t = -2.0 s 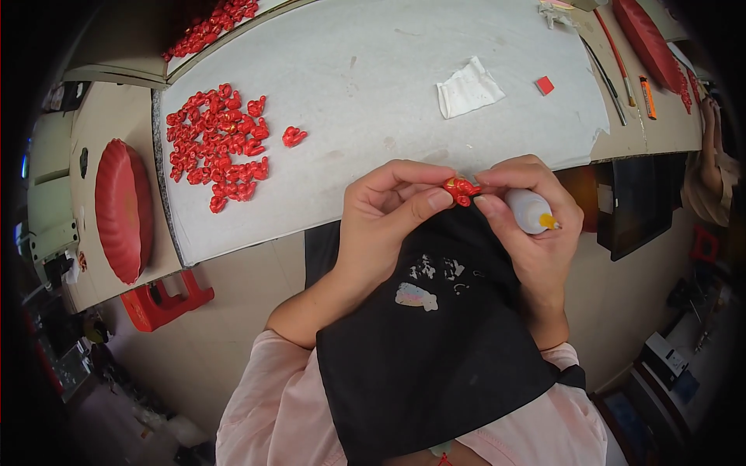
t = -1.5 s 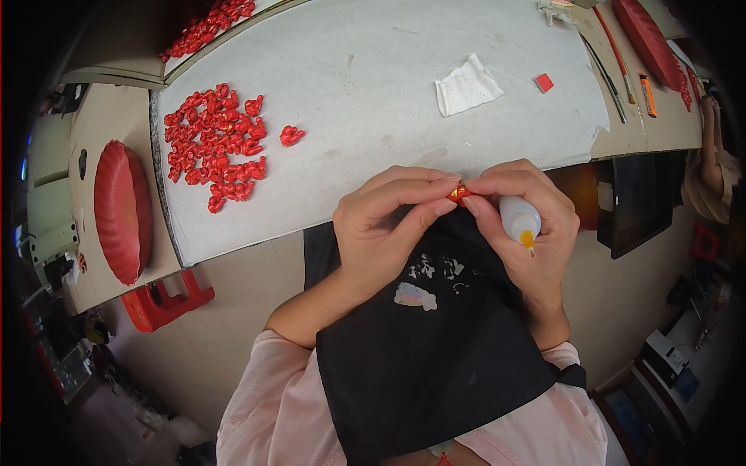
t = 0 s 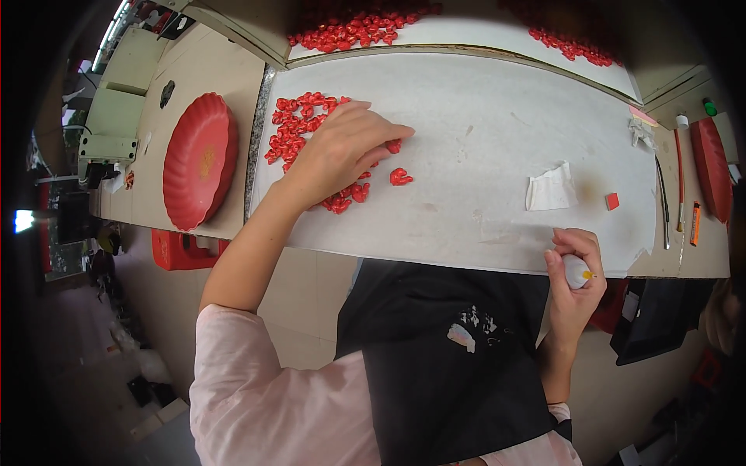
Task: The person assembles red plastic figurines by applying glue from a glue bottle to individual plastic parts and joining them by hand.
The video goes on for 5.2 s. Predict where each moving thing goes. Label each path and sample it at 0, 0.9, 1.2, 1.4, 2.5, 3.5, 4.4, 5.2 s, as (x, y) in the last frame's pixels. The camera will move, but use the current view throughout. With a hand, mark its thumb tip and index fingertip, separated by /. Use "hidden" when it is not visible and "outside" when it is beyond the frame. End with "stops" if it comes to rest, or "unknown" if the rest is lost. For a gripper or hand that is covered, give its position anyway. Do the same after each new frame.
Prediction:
glue bottle with yellow nozzle: (576, 271) (571, 263) (569, 263) (588, 274) (561, 353) (554, 352) stops
red figurine body with gold detail: hidden hidden (463, 110) (498, 173) (516, 264) (518, 271) (517, 274) (515, 266)
left hand: (387, 150)/(402, 131) outside (452, 96)/(465, 88) (480, 175)/(502, 152) (502, 257)/(526, 244) (503, 265)/(528, 251) (504, 266)/(527, 253) (501, 276)/(514, 251)
right hand: (547, 254)/(558, 237) (549, 249)/(564, 228) (550, 270)/(570, 244) (569, 278)/(585, 241) (520, 365)/(580, 347) (510, 362)/(571, 346) (511, 359)/(571, 347) (508, 354)/(568, 343)

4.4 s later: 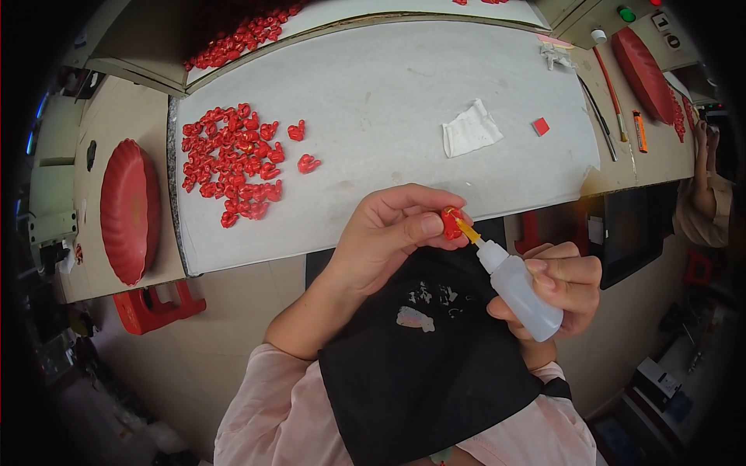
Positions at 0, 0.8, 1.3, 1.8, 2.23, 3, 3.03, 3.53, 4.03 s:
glue bottle with yellow nozzle: (520, 291) (517, 290) (566, 252) outside outside (538, 190) (538, 191) (526, 206) (526, 231)
red figurine body with gold detail: (452, 224) (447, 216) (437, 200) (400, 187) (374, 180) (444, 201) (446, 202) (455, 208) (460, 216)
small red plastic part: hidden hidden hidden hidden hidden (490, 183) (491, 184) (470, 210) (468, 216)
left hand: (433, 219)/(457, 199) (435, 231)/(441, 201) (418, 207)/(434, 183) (378, 190)/(396, 167) (356, 184)/(367, 162) (429, 201)/(440, 181) (430, 203)/(441, 182) (445, 216)/(448, 190) (446, 223)/(451, 202)
right hand: (476, 316)/(538, 282) (471, 312)/(533, 279) (525, 272)/(584, 244) outside outside (498, 180)/(501, 178) (500, 182)/(502, 180) (484, 204)/(481, 199) (470, 216)/(477, 209)

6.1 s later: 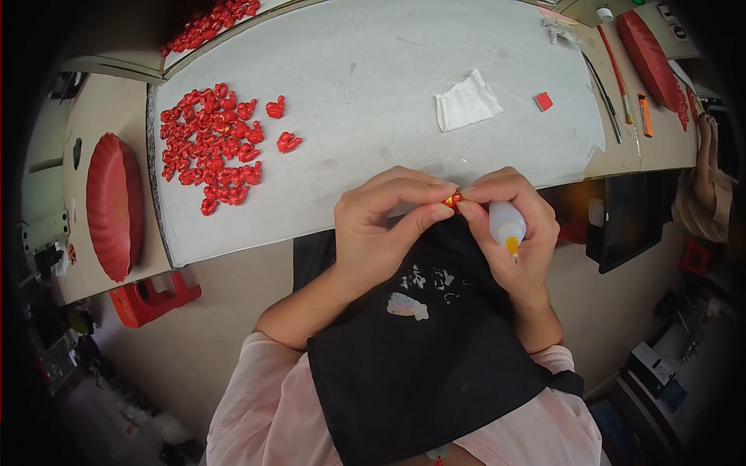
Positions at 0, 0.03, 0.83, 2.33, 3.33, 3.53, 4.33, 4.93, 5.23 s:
glue bottle with yellow nozzle: (507, 225) (507, 224) (523, 212) (506, 216) (503, 213) (503, 214) (524, 213) (535, 221) (523, 223)
small red plastic part: hidden hidden (466, 194) hidden hidden hidden (469, 197) (477, 204) (473, 202)
left hand: (445, 209)/(448, 194) (445, 208)/(448, 194) (436, 195)/(445, 174) (446, 205)/(449, 188) (441, 202)/(442, 190) unknown
right hand: (459, 205)/(474, 198) (459, 205)/(473, 198) (468, 199)/(474, 187) (459, 203)/(473, 194) (456, 200)/(470, 195) (456, 201)/(471, 197) (470, 203)/(478, 189) (478, 214)/(488, 188) (471, 206)/(482, 191)

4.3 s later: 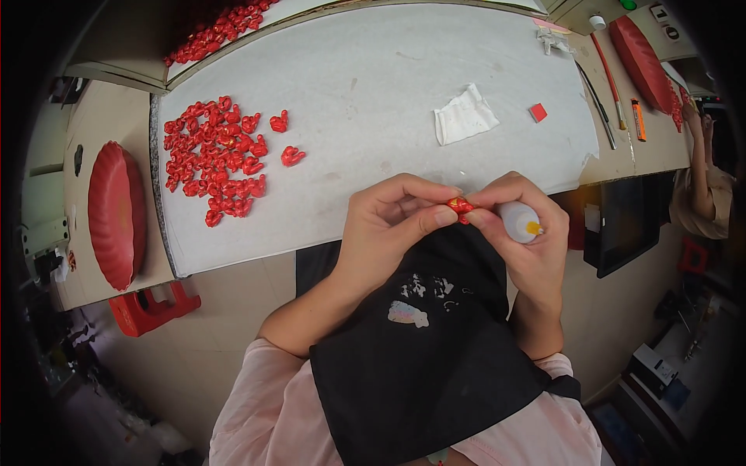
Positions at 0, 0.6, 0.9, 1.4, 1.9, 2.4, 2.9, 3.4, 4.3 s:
glue bottle with yellow nozzle: (520, 221) (531, 229) (520, 232) (515, 233) (511, 232) (541, 206) (535, 189) outside outside
red figurine body with gold detail: (458, 209) (461, 211) (461, 210) (459, 211) (457, 208) (341, 141) (256, 101) stops
left hand: (448, 214)/(451, 196) (446, 214)/(454, 194) (447, 218)/(450, 199) (444, 216)/(451, 203) (443, 213)/(447, 202) (290, 111)/(289, 99) (256, 65)/(251, 40) (234, 53)/(194, 20) (267, 38)/(231, 2)
right hand: (468, 214)/(476, 199) (476, 224)/(485, 198) (469, 216)/(480, 202) (465, 214)/(475, 206) (462, 212)/(472, 204) (498, 189)/(506, 163) (497, 174)/(504, 154) (360, 15)/outside outside

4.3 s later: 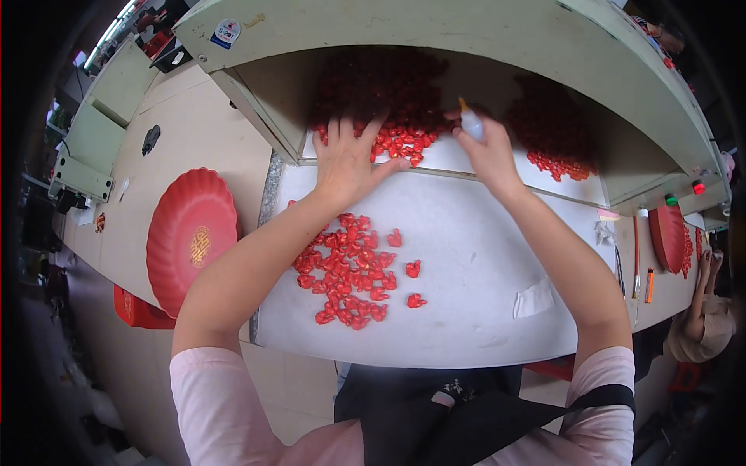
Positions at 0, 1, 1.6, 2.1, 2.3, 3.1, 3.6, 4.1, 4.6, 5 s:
glue bottle with yellow nozzle: (471, 123) (518, 172) (567, 323) (539, 319) (551, 321) (557, 325) (565, 309) (563, 340) (545, 352) (562, 358)
handful of red plastic parts: hidden hidden (361, 122) (383, 135) (425, 166) (501, 273) (512, 281) stops
white tissue: (533, 299) (533, 299) (533, 299) (537, 298) (549, 299) (573, 301) stops
left hand: (403, 166)/(383, 110) (378, 133)/(372, 107) (375, 126)/(364, 105) (390, 138)/(384, 123) (434, 175)/(431, 160) (516, 262)/(516, 220) (515, 312)/(533, 265) (480, 304)/(487, 290) (494, 337)/(498, 329) (493, 351)/(507, 336)
right hand: (453, 131)/(454, 117) (495, 179)/(495, 171) (548, 315)/(550, 308) (535, 317)/(537, 306) (546, 320)/(550, 307) (546, 313)/(553, 299) (547, 306)/(556, 288) (555, 346)/(567, 321) (534, 362)/(543, 323) (556, 372)/(568, 344)

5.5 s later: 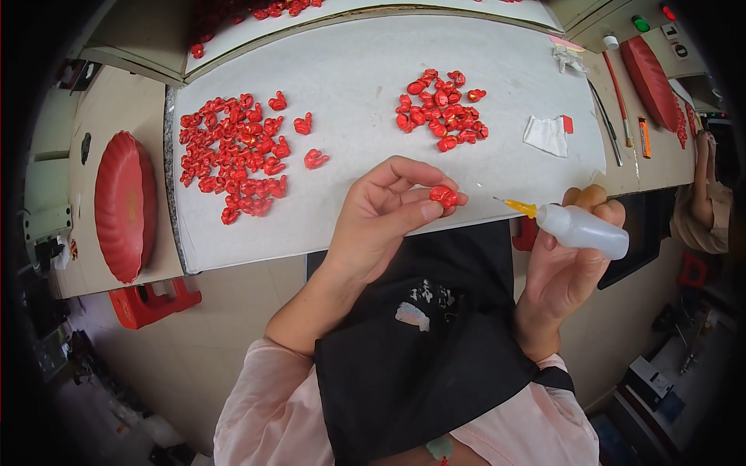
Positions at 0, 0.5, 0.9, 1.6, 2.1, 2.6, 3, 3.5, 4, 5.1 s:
glue bottle with yellow nozzle: (580, 230) (567, 250) (534, 223) (528, 282) (527, 280) (525, 279) stops
red figurine body with gold detail: (443, 199) (440, 195) (457, 202) (459, 208) stops
left hand: (434, 207)/(443, 178) (432, 208)/(447, 171) (445, 207)/(459, 175) (439, 209)/(461, 183) (442, 209)/(464, 183) (443, 210)/(463, 183) (442, 209)/(463, 184) (444, 210)/(466, 184) (445, 210)/(464, 184) (444, 210)/(458, 181)
right hand: (593, 257)/(597, 206) (569, 285)/(591, 226) (551, 242)/(547, 197) (491, 311)/(551, 276) (489, 308)/(547, 271) unknown

